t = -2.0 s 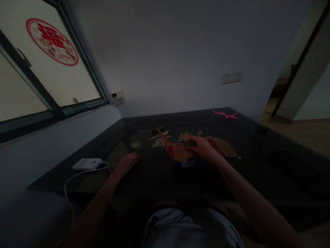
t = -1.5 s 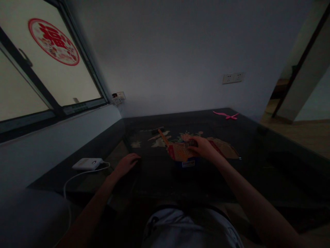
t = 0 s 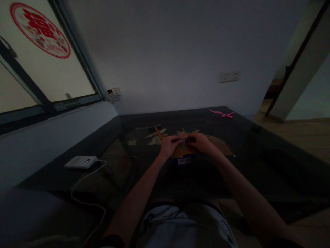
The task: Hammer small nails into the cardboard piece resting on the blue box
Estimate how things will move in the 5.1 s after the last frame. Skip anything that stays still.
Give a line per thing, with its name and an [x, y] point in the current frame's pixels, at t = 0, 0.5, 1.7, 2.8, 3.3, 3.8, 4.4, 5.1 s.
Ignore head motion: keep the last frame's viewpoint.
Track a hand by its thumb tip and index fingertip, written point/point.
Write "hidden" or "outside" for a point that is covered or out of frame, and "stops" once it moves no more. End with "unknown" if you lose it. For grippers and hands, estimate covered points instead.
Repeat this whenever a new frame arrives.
small metal nail: [182, 141] [156, 136] [135, 155] [136, 157] [136, 157] hidden hidden hidden
small metal nail: hidden hidden hidden hidden [184, 135] [136, 151] [135, 152] [135, 153]
left hand: [182, 141]/[182, 142] [157, 138]/[156, 139] [134, 157]/[135, 155] [186, 141]/[188, 140] [184, 134]/[184, 135] [135, 152]/[136, 151] [129, 160]/[134, 157] [167, 143]/[171, 140]

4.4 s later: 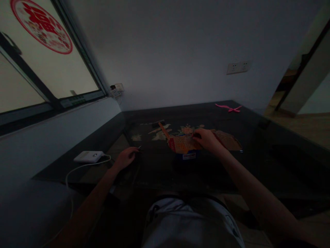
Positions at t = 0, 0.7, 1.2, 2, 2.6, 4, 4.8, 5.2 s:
bunch of small metal nails: hidden hidden hidden [187, 130] [182, 128] [141, 147] stops
left hand: [134, 155]/[139, 152] [172, 138]/[176, 135] [191, 141]/[191, 137] [186, 128]/[188, 128] [181, 129]/[181, 127] [142, 148]/[141, 146] stops
right hand: [191, 137]/[193, 136] [191, 136]/[193, 136] [191, 135]/[191, 136] [191, 132]/[184, 130] [187, 138]/[178, 129] [218, 146]/[213, 146] stops

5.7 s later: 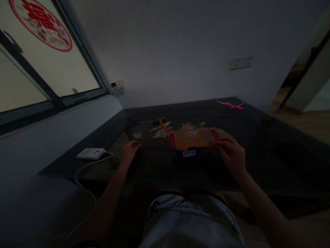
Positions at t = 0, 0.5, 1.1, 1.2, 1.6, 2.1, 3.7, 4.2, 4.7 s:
brown cardboard piece with red stripes: [201, 138] [202, 137] [206, 137] [206, 137] [204, 135] [204, 135] [149, 121] [142, 122] [142, 122]
small blue box with white label: [187, 152] [187, 152] [187, 152] [188, 153] [187, 153] [188, 152] [142, 131] [138, 132] [138, 132]
left hand: [140, 145]/[140, 143] [134, 146]/[135, 145] [186, 142]/[187, 126] [194, 148]/[195, 127] [197, 150]/[200, 125] [195, 151]/[199, 127] [145, 128]/[144, 120] [184, 123]/[185, 122] [181, 132]/[187, 130]
right hand: [219, 145]/[213, 144] [223, 145]/[217, 144] [228, 162]/[220, 159] [227, 163]/[219, 160] [226, 164]/[218, 162] [225, 163]/[219, 161] [224, 164]/[216, 163] [199, 139]/[195, 134] [175, 136]/[175, 136]

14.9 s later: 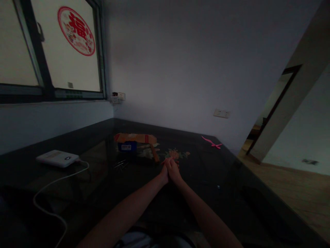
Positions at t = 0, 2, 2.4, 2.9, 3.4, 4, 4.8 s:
brown cardboard piece with red stripes: [135, 138] [135, 138] [135, 138] [136, 139] [138, 138] [143, 140] [157, 146]
small blue box with white label: [127, 147] [127, 147] [127, 147] [127, 147] [126, 146] [128, 149] [141, 155]
hammer with wooden handle: [154, 152] [154, 152] [154, 152] [155, 155] [154, 153] [154, 150] [173, 157]

